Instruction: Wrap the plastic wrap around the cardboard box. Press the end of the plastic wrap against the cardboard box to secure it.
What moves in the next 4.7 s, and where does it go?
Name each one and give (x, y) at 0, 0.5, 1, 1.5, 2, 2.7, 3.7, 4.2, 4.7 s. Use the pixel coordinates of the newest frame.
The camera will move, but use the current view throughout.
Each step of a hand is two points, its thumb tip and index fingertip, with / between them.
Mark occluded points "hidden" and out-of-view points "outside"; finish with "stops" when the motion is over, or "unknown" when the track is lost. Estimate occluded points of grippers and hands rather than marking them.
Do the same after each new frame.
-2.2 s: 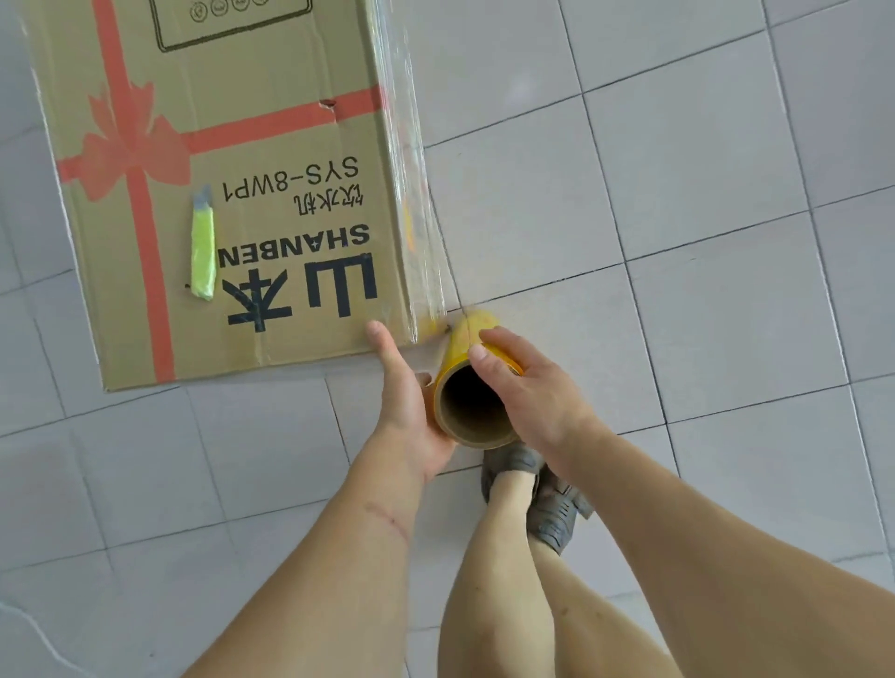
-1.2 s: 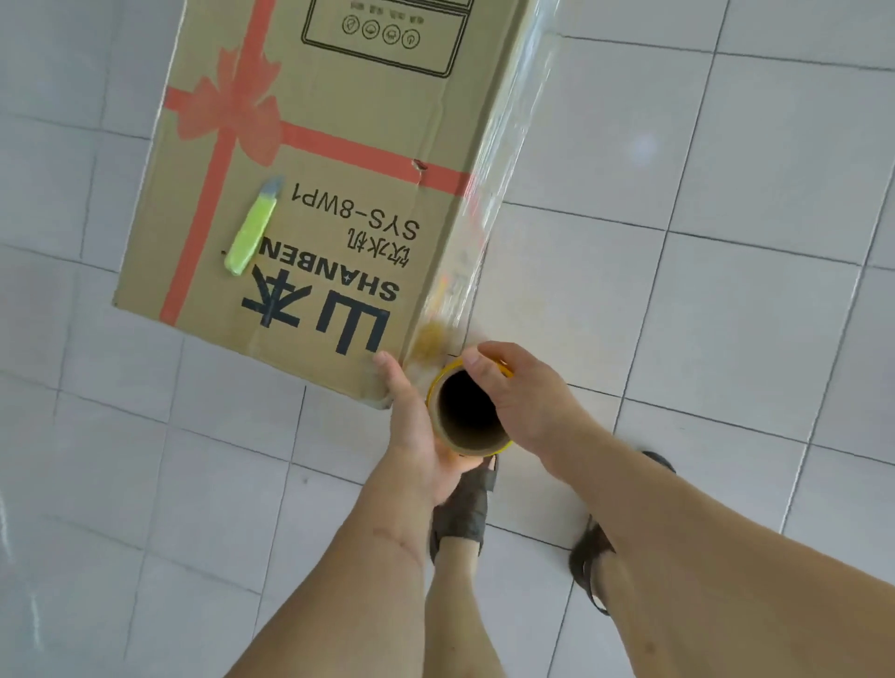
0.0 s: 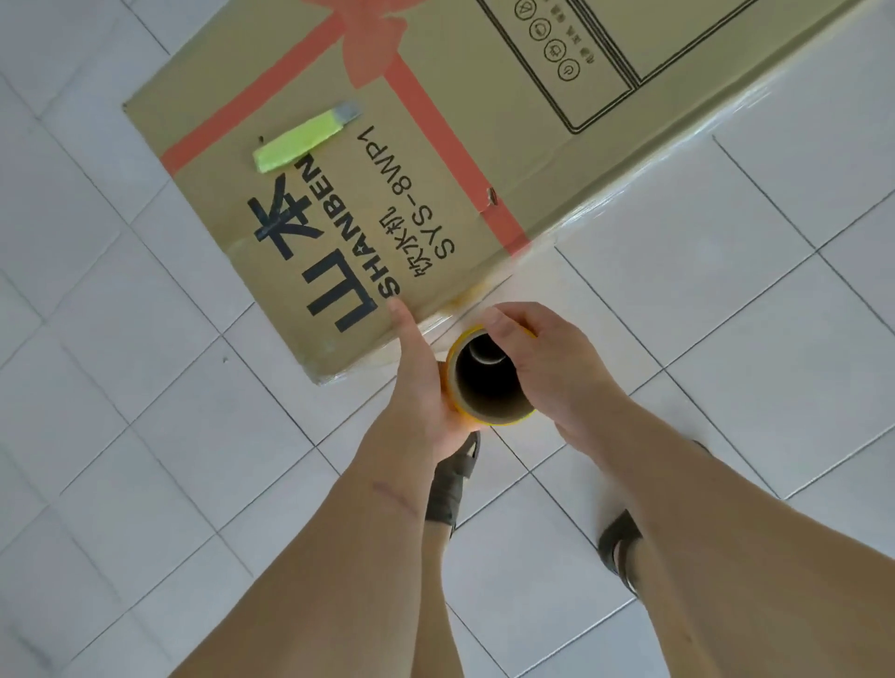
yellow roll of plastic wrap: (489, 373) (538, 331) (565, 325) (598, 288) (627, 244) (679, 215) (667, 303) (655, 278) (653, 279)
left hand: (389, 291)/(488, 331) (443, 259)/(497, 303) (478, 246)/(530, 294) (512, 208)/(571, 254) (557, 174)/(572, 224) (612, 153)/(642, 203) (628, 212)/(613, 173) (599, 184)/(593, 177) (605, 193)/(593, 196)
right hand: (491, 307)/(486, 311) (552, 273)/(543, 269) (580, 246)/(569, 259) (616, 223)/(608, 223) (663, 162)/(643, 179) (694, 123)/(680, 145) (680, 250)/(660, 195) (635, 214)/(614, 197) (628, 206)/(638, 209)

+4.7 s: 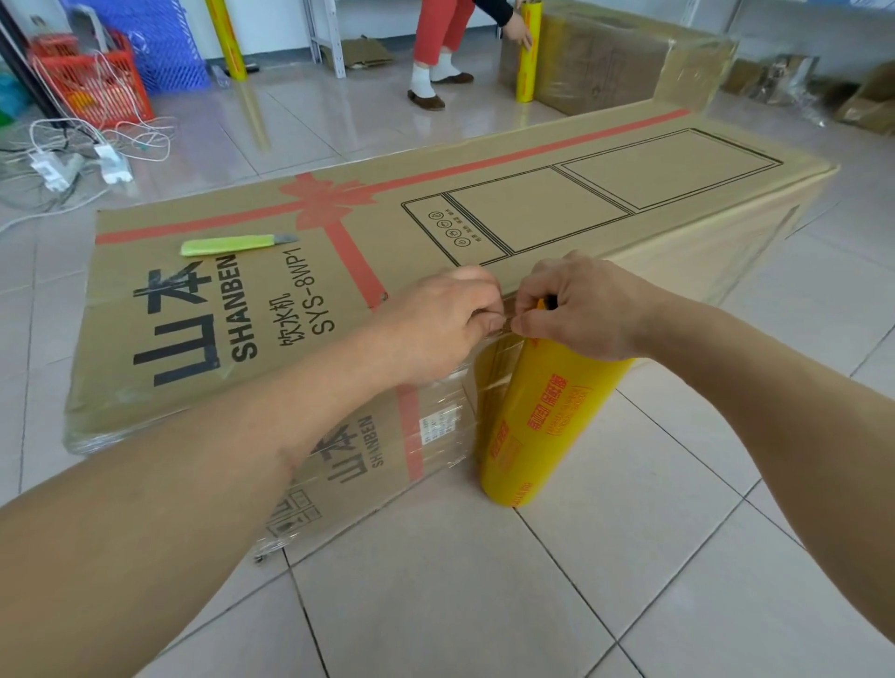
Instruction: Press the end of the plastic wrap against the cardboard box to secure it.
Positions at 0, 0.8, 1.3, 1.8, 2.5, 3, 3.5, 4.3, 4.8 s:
yellow roll of plastic wrap: (547, 405) (541, 406) (541, 406) (542, 407) (551, 394) (564, 388) (573, 379) (588, 375) (588, 370)
left hand: (490, 314)/(483, 326) (503, 331)/(469, 289) (464, 347)/(478, 402) (462, 342)/(483, 409) (463, 344)/(477, 408) (485, 353)/(483, 417) (472, 358)/(482, 413) (479, 375)/(479, 428) (467, 378)/(468, 431)
right hand: (508, 318)/(520, 327) (500, 350)/(502, 336) (508, 357)/(491, 355) (539, 353)/(547, 352) (504, 370)/(505, 358) (523, 382)/(522, 380) (520, 387)/(514, 379) (534, 401)/(527, 390) (528, 407)/(528, 408)

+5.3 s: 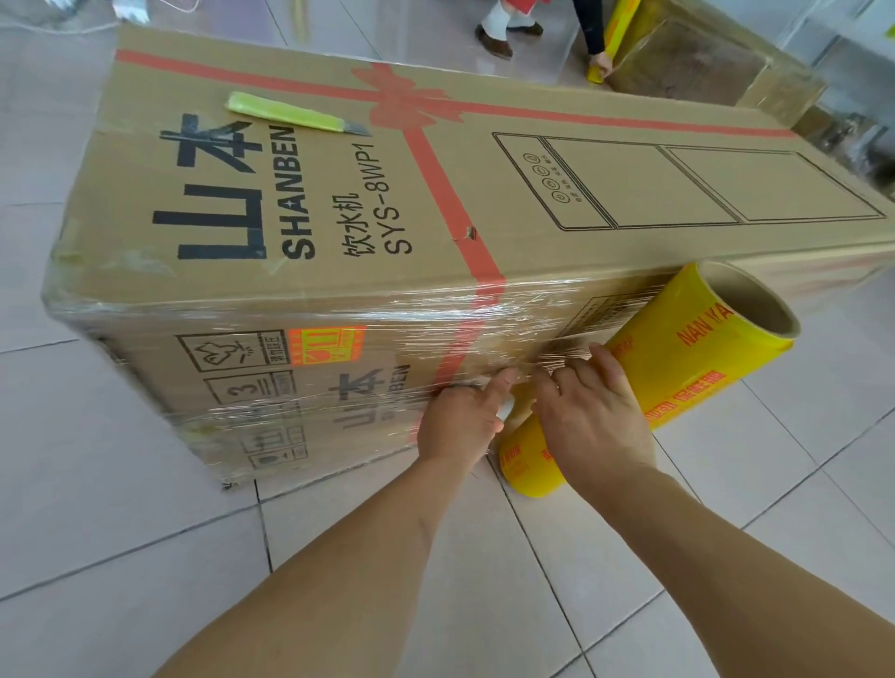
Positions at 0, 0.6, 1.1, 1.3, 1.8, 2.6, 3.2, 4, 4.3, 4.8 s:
yellow roll of plastic wrap: (652, 375) (645, 372) (654, 372) (652, 370) (658, 374) (658, 392) (663, 401) (674, 404) (677, 406) (671, 400)
left hand: (511, 367)/(500, 422) (507, 368)/(488, 418) (509, 381)/(478, 426) (505, 384)/(473, 426) (496, 382)/(467, 422) (502, 402)/(467, 431) (498, 414)/(464, 458) (499, 416)/(468, 443) (494, 414)/(463, 444) (496, 425)/(463, 458)
right hand: (558, 411)/(560, 388) (553, 420)/(549, 406) (546, 434)/(547, 415) (550, 442)/(551, 438) (534, 444)/(538, 437) (530, 445)/(536, 446) (534, 453)/(531, 449) (532, 474)/(530, 450) (536, 476)/(532, 471) (524, 465)/(523, 456)

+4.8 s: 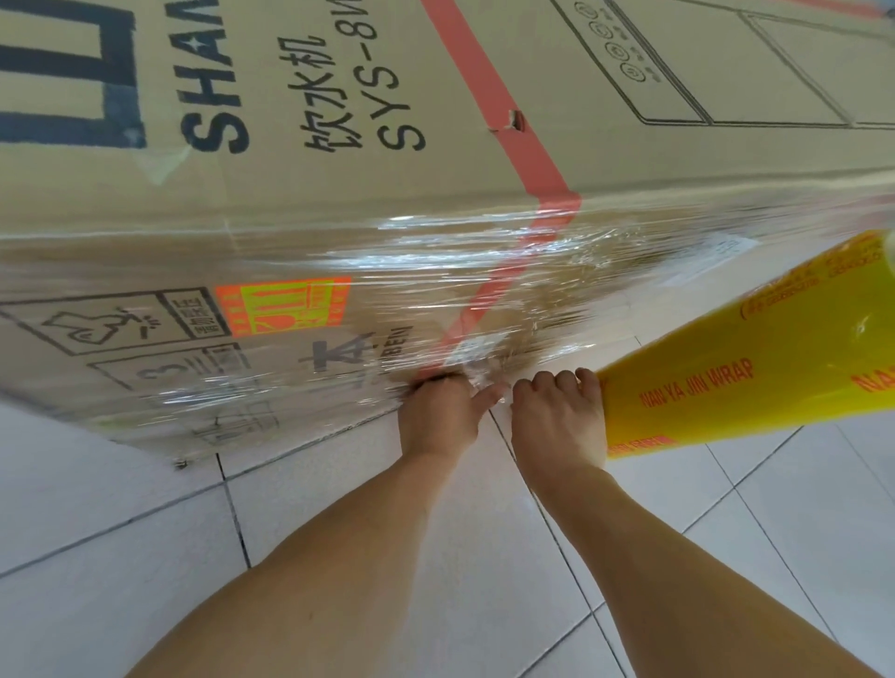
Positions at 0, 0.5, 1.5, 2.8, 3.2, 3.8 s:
yellow roll of plastic wrap: (730, 361) (730, 365) (764, 358) (710, 376) stops
left hand: (503, 381)/(464, 418) (505, 383)/(460, 411) (490, 383)/(450, 403) (590, 331)/(530, 335) (570, 337)/(526, 343) (545, 281)/(643, 246)
right hand: (536, 428)/(535, 417) (527, 424)/(524, 382) (512, 426)/(512, 384) (526, 359)/(491, 365) (514, 340)/(483, 362) (520, 328)/(499, 351)

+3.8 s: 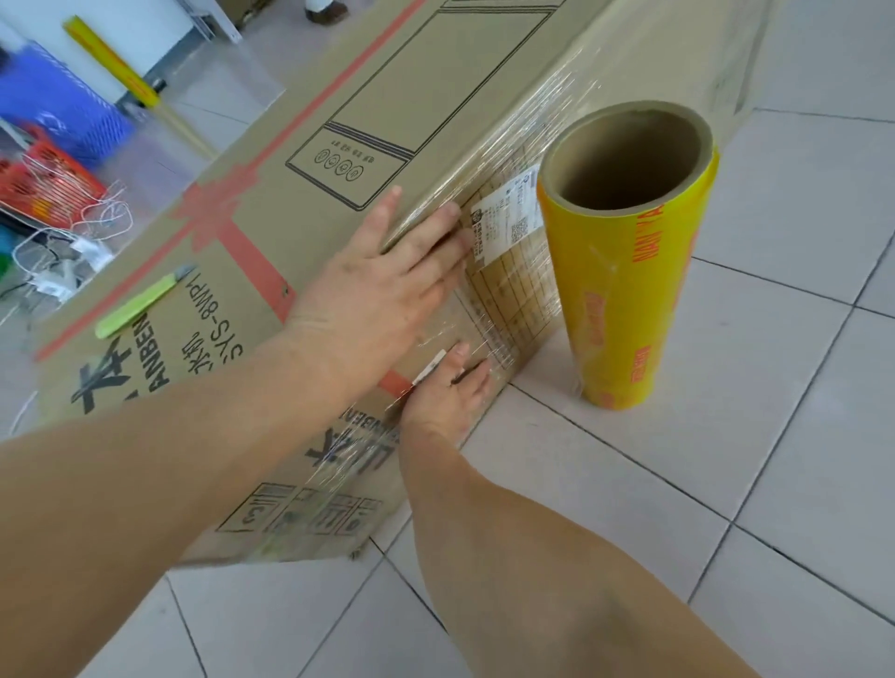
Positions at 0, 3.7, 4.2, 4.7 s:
right hand: (465, 346)/(489, 359) (332, 464)/(359, 482) (354, 422)/(383, 426) (339, 414)/(382, 434)

